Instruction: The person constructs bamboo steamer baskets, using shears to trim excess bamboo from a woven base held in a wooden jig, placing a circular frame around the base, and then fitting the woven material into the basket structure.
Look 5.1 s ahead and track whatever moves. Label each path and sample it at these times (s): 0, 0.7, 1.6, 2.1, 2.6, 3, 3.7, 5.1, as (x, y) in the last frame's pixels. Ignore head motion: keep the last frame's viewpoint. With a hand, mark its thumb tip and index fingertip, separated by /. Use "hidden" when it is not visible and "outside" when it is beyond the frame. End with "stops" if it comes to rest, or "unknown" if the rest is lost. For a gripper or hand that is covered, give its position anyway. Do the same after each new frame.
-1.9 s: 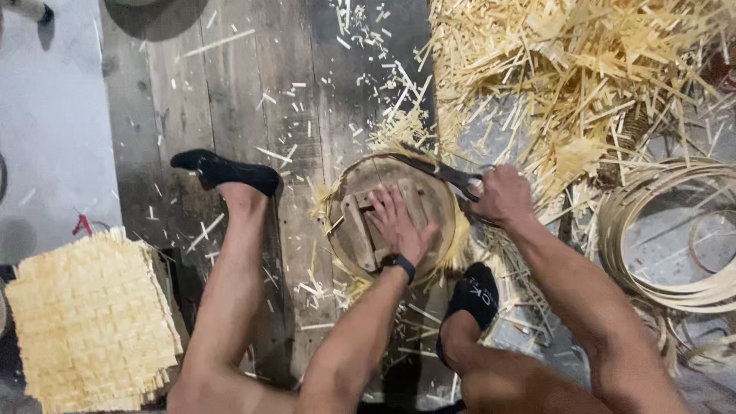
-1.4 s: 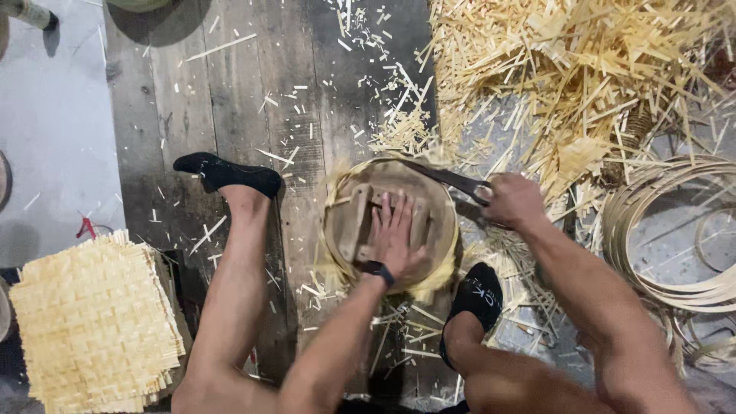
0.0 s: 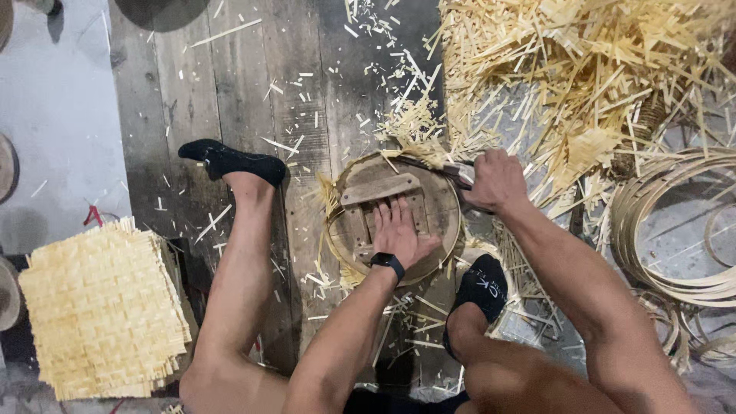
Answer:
large black shears: (446, 171) (475, 182) (463, 180) (459, 179) (467, 184) (458, 183) (475, 187) (527, 165)
round wooden mold: (393, 219) (393, 227) (387, 224) (392, 225) (392, 227) (392, 225) (395, 227) (394, 238)
round woven bamboo tray: (392, 220) (392, 227) (387, 224) (394, 225) (394, 227) (393, 225) (396, 228) (386, 241)
left hand: (439, 240)/(400, 200) (404, 276)/(411, 223) (429, 254)/(408, 209) (417, 275)/(413, 218) (410, 276)/(412, 229) (444, 242)/(402, 208) (421, 280)/(416, 227) (415, 178)/(407, 173)
right hand: (470, 190)/(489, 180) (501, 207)/(517, 194) (491, 192)/(499, 187) (496, 202)/(506, 192) (496, 203)/(507, 196) (482, 206)/(496, 194) (500, 211)/(520, 203) (452, 225)/(456, 225)

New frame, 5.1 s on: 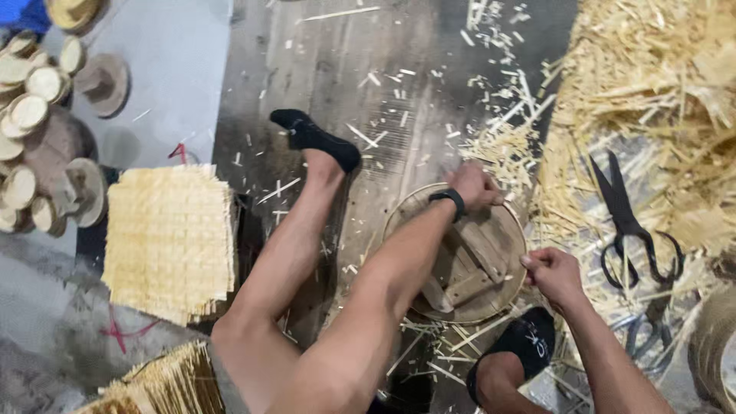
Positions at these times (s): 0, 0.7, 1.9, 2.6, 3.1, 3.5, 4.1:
round wooden mold: (458, 253) (459, 254) (469, 221) (520, 261) (552, 294) (529, 255) (471, 213)
round woven bamboo tray: (455, 253) (466, 251) (471, 218) (516, 207) (438, 181) outside outside
left hand: (502, 201)/(494, 194) (423, 199)/(410, 193) (428, 267)/(422, 267) (471, 265)/(462, 227) (425, 239)/(430, 230) (405, 170)/(382, 141) (194, 249)/(195, 246)
right hand: (523, 260)/(526, 261) (522, 284)/(524, 285) (531, 260)/(535, 263) (540, 257)/(527, 231) (606, 304)/(572, 284) (574, 274)/(568, 248) (493, 289)/(486, 298)

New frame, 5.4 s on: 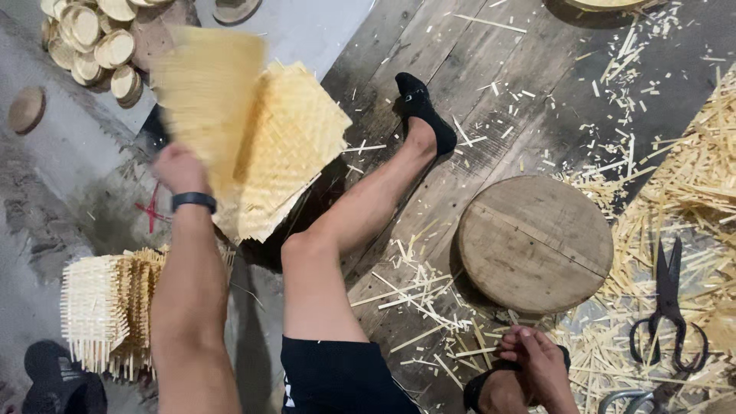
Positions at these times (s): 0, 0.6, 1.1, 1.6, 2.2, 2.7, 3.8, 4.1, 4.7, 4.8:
woven bamboo mat: (210, 109) (550, 256) (553, 263) (603, 300) (551, 265) (522, 259) (583, 278) stops
thin bamboo hoop: hidden hidden hidden hidden hidden hidden (601, 296) (595, 310) (594, 310) (599, 303)
left hand: (182, 145)/(187, 140) (487, 309)/(505, 303) (472, 232)/(465, 225) (551, 331)/(554, 331) (475, 236)/(459, 226) (470, 230)/(455, 213) (518, 202)/(508, 221) (516, 218)/(511, 235) (536, 204)/(534, 228) (534, 200)/(542, 225)
right hand: (525, 330)/(512, 330) (617, 329)/(601, 325) (579, 316)/(612, 301) (531, 304)/(545, 281) (606, 323)/(634, 316) outside outside outside/(693, 351) (717, 379)/(700, 363) (716, 371)/(698, 358)

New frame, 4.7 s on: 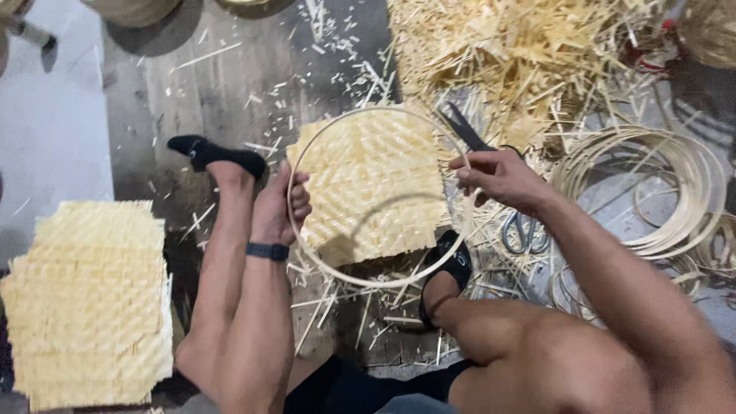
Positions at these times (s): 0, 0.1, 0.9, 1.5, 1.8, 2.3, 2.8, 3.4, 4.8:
woven bamboo mat: (368, 186) (368, 186) (368, 186) (368, 186) (368, 186) (368, 186) (362, 150) (377, 156) (370, 146)
thin bamboo hoop: (381, 197) (380, 188) (355, 175) (356, 196) (365, 191) (370, 178) (366, 152) (372, 152) (370, 146)
left hand: (284, 166)/(300, 183) (281, 165)/(305, 174) (299, 195)/(296, 191) (301, 205)/(292, 201) (310, 195)/(301, 193) (311, 179)/(302, 178) (339, 99)/(331, 78) (364, 92)/(361, 96) (319, 115)/(319, 142)
right hand: (460, 169)/(455, 165) (457, 165)/(452, 163) (420, 157)/(427, 149) (410, 176)/(420, 181) (424, 168)/(431, 165) (437, 152)/(443, 151) (352, 212)/(338, 195) (381, 105)/(380, 100) (413, 93)/(417, 114)

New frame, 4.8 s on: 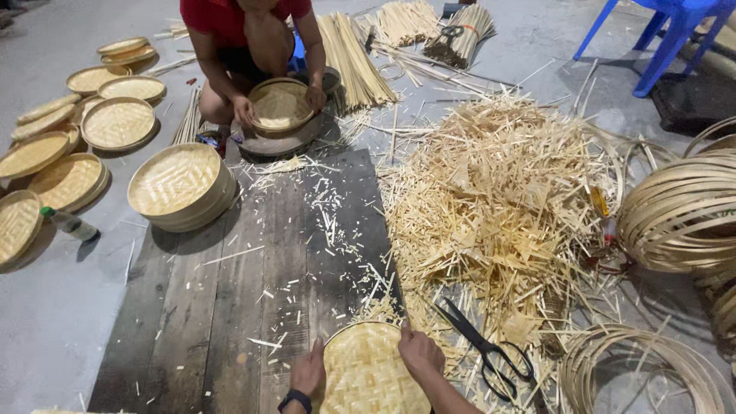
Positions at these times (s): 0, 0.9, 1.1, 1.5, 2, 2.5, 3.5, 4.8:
large black shears: (483, 346) (483, 346) (483, 346) (483, 346) (483, 346) (483, 346) (483, 346) (489, 403)
round wooden mold: hidden hidden hidden hidden (379, 386) (382, 402) (379, 402) (372, 392)
woven bamboo mat: (368, 374) outside outside (377, 383) (379, 391) (381, 403) (386, 403) (371, 391)
thin bamboo hoop: (368, 374) outside outside (377, 385) (379, 393) (381, 405) (385, 405) (371, 394)
left hand: (321, 340)/(317, 365) outside/(279, 404) (304, 400)/(297, 397) (298, 373)/(314, 366) (306, 381)/(327, 373) (310, 390)/(325, 402) outside/(355, 379) outside/(390, 361)
right hand: (404, 323)/(409, 340) (477, 359)/(488, 359) (444, 392)/(456, 376) (446, 341)/(430, 349) (448, 357)/(437, 361) (438, 375)/(436, 371) (404, 410)/(388, 361) outside

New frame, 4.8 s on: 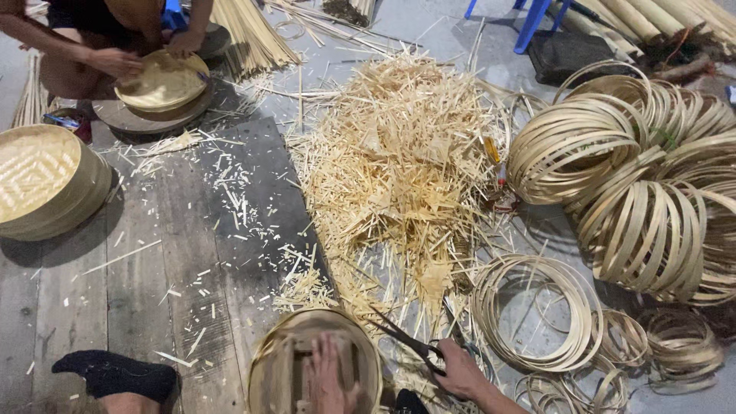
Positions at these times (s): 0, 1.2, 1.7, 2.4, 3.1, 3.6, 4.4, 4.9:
large black shears: (421, 348) (386, 353) (384, 345) (352, 343) (364, 345) (355, 351) (341, 348) (353, 356)
round wooden mold: (315, 370) (308, 376) (309, 384) (309, 401) (305, 406) (301, 411) (302, 412) outside
woven bamboo mat: (315, 368) (311, 371) (311, 377) (308, 383) (304, 390) (302, 391) (301, 393) (290, 389)
thin bamboo hoop: (315, 370) (311, 373) (311, 377) (308, 384) (304, 391) (302, 392) (301, 394) (290, 390)
left hand: (360, 382)/(329, 336) (353, 380)/(317, 339) (354, 394)/(325, 346) outside/(332, 365) (360, 388)/(311, 379) outside/(315, 388) outside/(321, 406) (339, 394)/(277, 379)
right hand: (424, 366)/(442, 356) (395, 369)/(408, 364) (405, 368)/(412, 360) (372, 359)/(387, 337) (382, 348)/(399, 352) (385, 360)/(393, 356) (365, 366)/(380, 347) (376, 375)/(383, 351)

